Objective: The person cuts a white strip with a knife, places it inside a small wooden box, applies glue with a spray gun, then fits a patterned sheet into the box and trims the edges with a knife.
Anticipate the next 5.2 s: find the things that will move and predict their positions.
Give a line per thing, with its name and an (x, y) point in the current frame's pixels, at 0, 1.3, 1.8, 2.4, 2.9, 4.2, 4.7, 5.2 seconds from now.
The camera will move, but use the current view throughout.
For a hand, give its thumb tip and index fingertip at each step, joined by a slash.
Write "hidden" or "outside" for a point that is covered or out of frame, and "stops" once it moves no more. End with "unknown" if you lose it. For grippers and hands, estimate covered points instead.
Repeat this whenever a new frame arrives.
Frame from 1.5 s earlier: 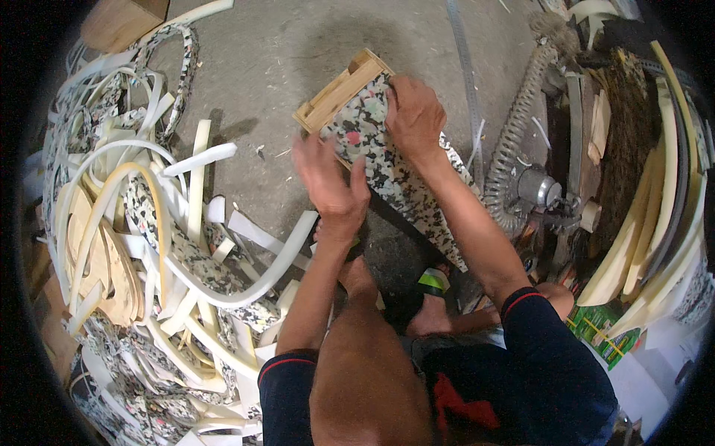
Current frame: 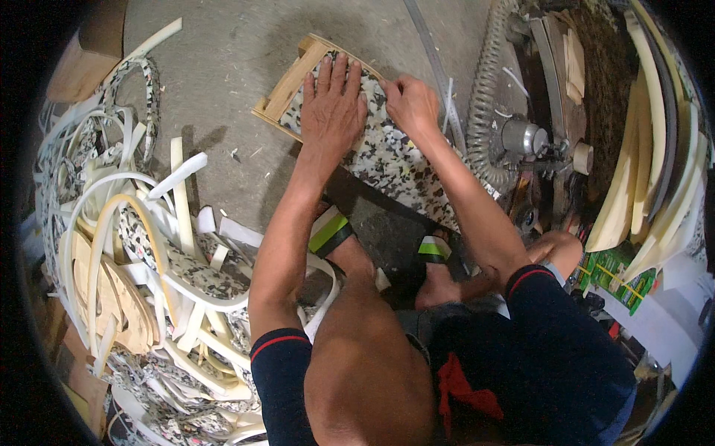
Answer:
speckled patterned foam sheet: (380, 151) (372, 137) (380, 141) (387, 141) (385, 141) (373, 142) (392, 133) (404, 131)
left hand: (360, 94)/(355, 62) (291, 106)/(263, 94) (309, 118)/(257, 94) (296, 112)/(261, 92) (299, 107)/(262, 92) (271, 93)/(269, 94) (271, 108)/(264, 109) (287, 104)/(255, 107)
right hand: (385, 83)/(392, 85) (333, 53)/(360, 66) (317, 84)/(334, 49) (315, 95)/(330, 40) (313, 81)/(330, 47) (335, 73)/(340, 47) (305, 141)/(312, 83) (313, 131)/(323, 79)

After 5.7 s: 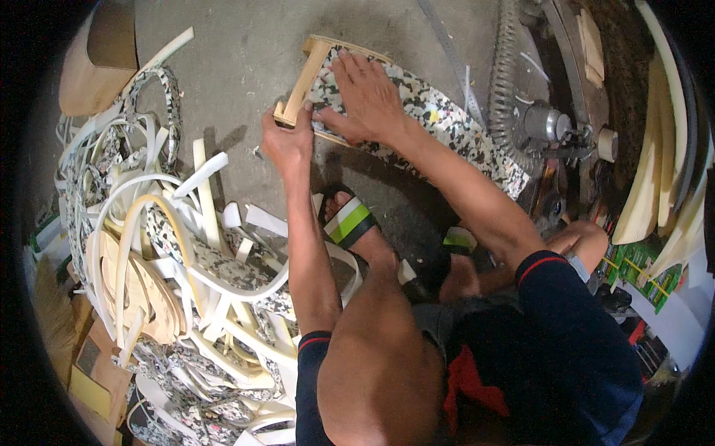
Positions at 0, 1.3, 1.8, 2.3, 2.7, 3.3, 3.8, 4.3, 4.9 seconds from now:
small wooden box: (305, 80) (308, 82) (302, 78) (310, 79) (279, 82) (311, 138) (317, 136) (319, 108) (315, 92)
speckled patterned foam sheet: (416, 114) (408, 116) (420, 115) (402, 119) (403, 101) (351, 63) (334, 67) (338, 82) (348, 92)
left hand: (302, 108)/(276, 109) (308, 112)/(283, 105) (301, 112)/(270, 105) (354, 156)/(305, 127) (348, 136)/(301, 103) (348, 126)/(264, 124) (344, 129)/(275, 115) (349, 135)/(313, 107) (346, 137)/(311, 110)
right hand: (315, 110)/(338, 57) (354, 160)/(338, 119) (347, 137)/(351, 84) (434, 95)/(445, 93) (418, 44)/(437, 49) (362, 98)/(303, 113) (379, 111)/(327, 117) (327, 46)/(311, 25) (336, 53)/(329, 36)

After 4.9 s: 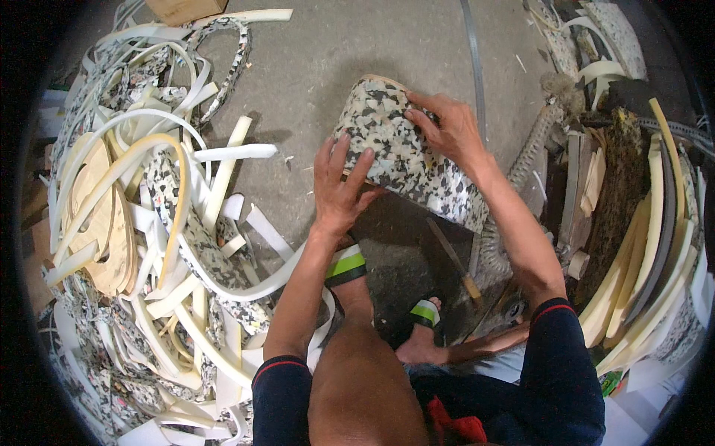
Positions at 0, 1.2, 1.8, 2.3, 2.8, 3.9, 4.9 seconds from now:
small wooden box: (378, 139) (373, 131) (370, 128) (377, 134) (349, 127) (314, 116) (314, 116)
speckled patterned foam sheet: (404, 154) (430, 155) (433, 159) (432, 160) (416, 151) (359, 136) (344, 128)
left hand: (378, 189)/(373, 154) (353, 124)/(338, 93) (354, 129)/(357, 98) (364, 112)/(364, 80) (310, 126)/(302, 105) (304, 125)/(306, 92) (305, 94)/(281, 67)
right hand: (412, 116)/(412, 99) (364, 153)/(396, 102) (362, 130)/(396, 92) (384, 145)/(407, 101) (337, 146)/(351, 100) (328, 90)/(334, 73) (351, 162)/(368, 114)

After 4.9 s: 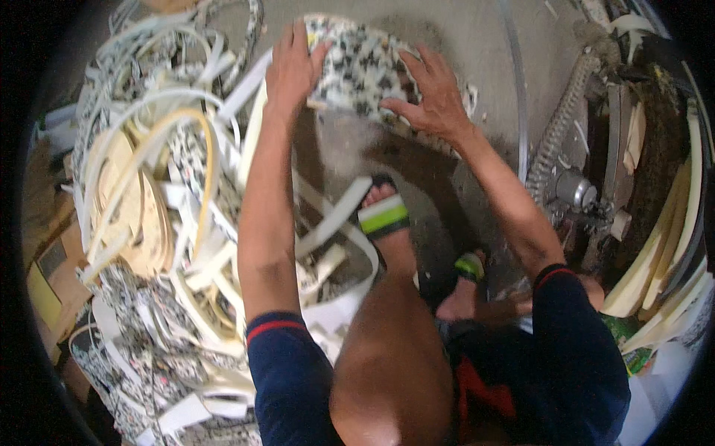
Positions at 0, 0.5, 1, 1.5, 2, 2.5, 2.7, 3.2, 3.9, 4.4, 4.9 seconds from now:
small wooden box: (341, 67) (341, 93) (344, 96) (339, 67) (337, 68) (327, 68) (334, 70) (327, 69) stops
speckled patterned foam sheet: (374, 76) (384, 69) (387, 73) (380, 74) (383, 82) (377, 72) (386, 72) (383, 74) (390, 69) stops
left hand: (327, 47)/(298, 25) (332, 46)/(305, 22) (338, 50)/(309, 21) (342, 54)/(326, 26) (343, 55)/(344, 31) (337, 45)/(317, 20) (327, 31)/(300, 18) (299, 22)/(275, 16) (310, 59)/(278, 44) (305, 30)/(295, 25) (325, 31)/(303, 15)
right hand: (385, 109)/(398, 60) (403, 94)/(363, 84) (403, 104)/(365, 94) (377, 61)/(375, 43) (370, 37)/(382, 36) (349, 64)/(354, 29) (343, 72)/(354, 31) (339, 85)/(340, 49) (338, 98)/(344, 60) (329, 89)/(338, 42) (335, 78)/(345, 37)

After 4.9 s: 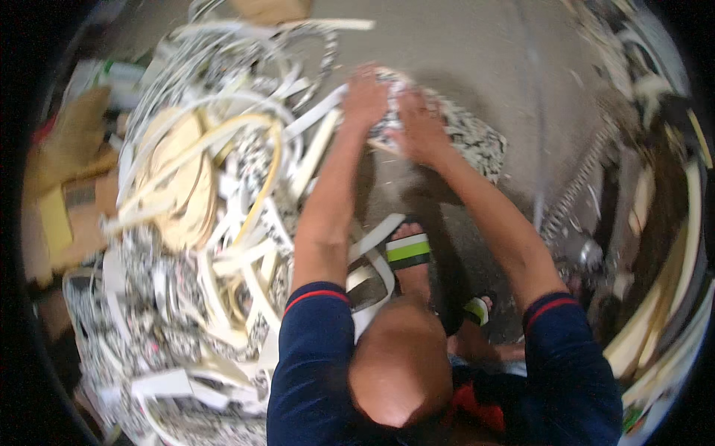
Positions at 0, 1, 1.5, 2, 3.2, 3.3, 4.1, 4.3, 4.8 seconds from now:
small wooden box: (385, 111) (387, 115) (376, 112) (380, 113) (402, 118) (416, 89) (409, 70) (415, 85) (420, 129)
speckled patterned foam sheet: (436, 123) (433, 128) (423, 126) (431, 124) (453, 98) (468, 71) (433, 56) (406, 103) (419, 151)
left hand: (387, 82)/(371, 64) (387, 105)/(374, 78) (346, 123)/(339, 121) (374, 80)/(362, 76) (402, 117)/(405, 83) (416, 81)/(408, 49) (402, 81)/(386, 36) (388, 88)/(376, 78) (412, 146)/(401, 105)
right hand: (389, 124)/(403, 91) (396, 187)/(404, 125) (388, 136)/(413, 97) (385, 141)/(408, 97) (527, 220)/(538, 209) (523, 236)/(536, 225) (523, 307)/(529, 299) (524, 293)/(532, 284) (426, 146)/(445, 117)

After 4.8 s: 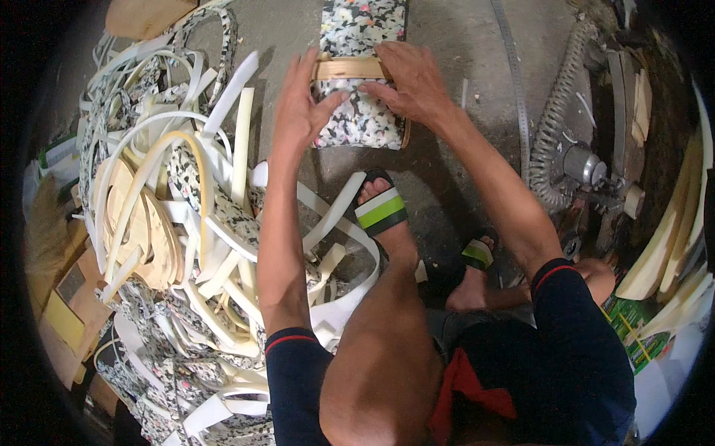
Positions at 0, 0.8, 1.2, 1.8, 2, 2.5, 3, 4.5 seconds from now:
small wooden box: (353, 70) (356, 67) (354, 67) (377, 68) (377, 69) (359, 71) (357, 72) (331, 115)
speckled patterned foam sheet: (360, 95) (361, 97) (358, 99) (371, 100) (372, 101) (357, 87) (372, 27) (369, 32)
long knife with wooden handle: (499, 190) (499, 190) (499, 190) (499, 190) (499, 190) (499, 190) (494, 194) (364, 103)
left hand: (344, 94)/(316, 53) (346, 78)/(339, 54) (342, 77)/(336, 56) (384, 86)/(368, 53) (384, 83)/(370, 56) (281, 72)/(307, 81) (365, 88)/(315, 45) (309, 77)/(300, 66)
right hand: (362, 88)/(376, 48) (363, 81)/(375, 61) (371, 81)/(376, 57) (398, 80)/(397, 47) (404, 70)/(405, 50) (490, 148)/(505, 155) (526, 237)/(529, 217) (420, 167)/(419, 146)

